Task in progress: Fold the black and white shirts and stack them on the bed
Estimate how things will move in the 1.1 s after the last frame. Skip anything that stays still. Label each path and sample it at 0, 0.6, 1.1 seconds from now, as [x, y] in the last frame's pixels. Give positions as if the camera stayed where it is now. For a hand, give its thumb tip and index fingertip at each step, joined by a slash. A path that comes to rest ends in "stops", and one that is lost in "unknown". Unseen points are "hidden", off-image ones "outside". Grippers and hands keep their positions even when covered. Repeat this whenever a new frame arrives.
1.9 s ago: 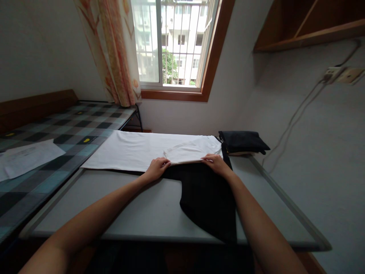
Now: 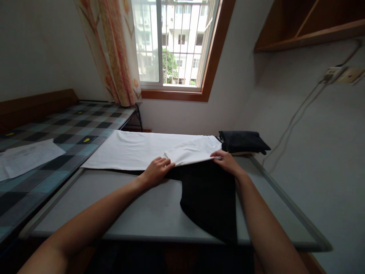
left hand: [171, 170]/[174, 167] [153, 168]/[161, 167] [96, 164]/[103, 162]

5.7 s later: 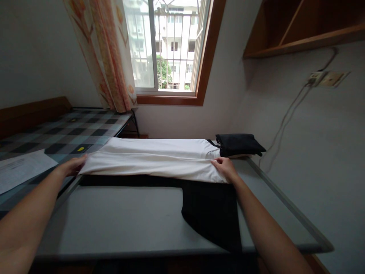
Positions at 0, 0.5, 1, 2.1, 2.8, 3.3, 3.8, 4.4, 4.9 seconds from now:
white shirt: [157, 158] [155, 158] [157, 158] [159, 159] [158, 159] [158, 160] [157, 159] [155, 165] [153, 169]
right hand: [211, 161]/[212, 163] [212, 160]/[212, 165] [211, 161]/[213, 161] [193, 170]/[193, 161] [217, 182]/[212, 178] [226, 181]/[221, 181] [228, 178]/[222, 178] [237, 182]/[234, 186] [233, 194]/[232, 196]

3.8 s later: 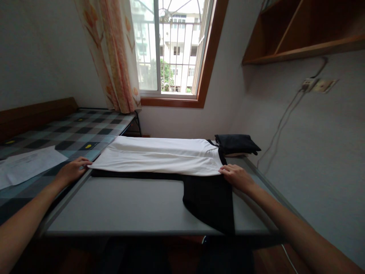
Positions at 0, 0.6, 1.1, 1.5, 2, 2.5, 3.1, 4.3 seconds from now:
white shirt: [161, 155] [159, 160] [158, 163] [159, 163] [160, 162] [161, 162] [161, 163] [162, 166]
left hand: [87, 166]/[92, 164] [68, 175]/[71, 177] [65, 185]/[67, 186] [113, 162]/[116, 161] [142, 162]/[140, 164] [139, 159]/[139, 152] [141, 162]/[140, 152] [142, 159]/[141, 152]
right hand: [226, 174]/[220, 174] [233, 176]/[231, 180] [229, 186]/[228, 189] [215, 168]/[215, 168] [215, 165]/[214, 168] [214, 166]/[214, 166] [195, 169]/[195, 161] [193, 135]/[196, 139]

